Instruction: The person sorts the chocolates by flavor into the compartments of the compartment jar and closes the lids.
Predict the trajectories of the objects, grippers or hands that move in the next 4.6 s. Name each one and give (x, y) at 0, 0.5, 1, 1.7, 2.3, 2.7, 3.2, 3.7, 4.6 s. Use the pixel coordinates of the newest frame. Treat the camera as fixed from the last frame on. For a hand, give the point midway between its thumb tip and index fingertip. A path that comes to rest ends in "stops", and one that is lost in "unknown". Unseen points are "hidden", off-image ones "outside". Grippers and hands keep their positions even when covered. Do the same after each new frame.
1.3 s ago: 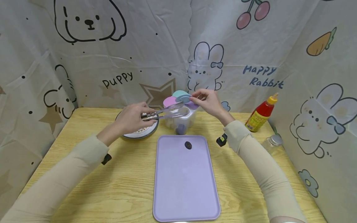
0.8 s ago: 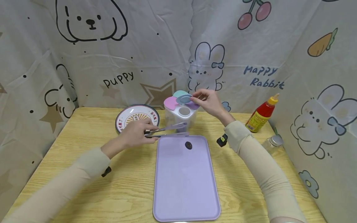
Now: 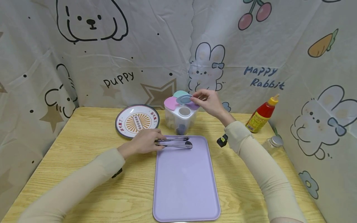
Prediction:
metal tongs: (166, 142) (169, 144) (171, 146) (169, 141) (163, 119) (160, 111) (162, 112) (147, 127) (124, 154)
dark oval chocolate: (189, 144) (192, 146) (193, 147) (191, 141) (187, 114) (183, 107) hidden hidden hidden
left hand: (165, 143) (167, 145) (170, 146) (167, 142) (157, 122) (157, 115) (157, 115) (142, 130) (124, 155)

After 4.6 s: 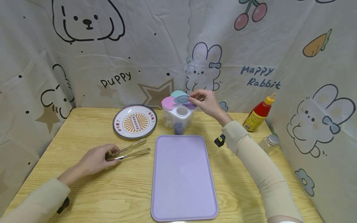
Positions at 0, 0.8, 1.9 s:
blue round compartment lid: (182, 99) (182, 101) (181, 108)
left hand: (121, 156) (136, 131) (176, 111)
right hand: (189, 99) (189, 101) (186, 112)

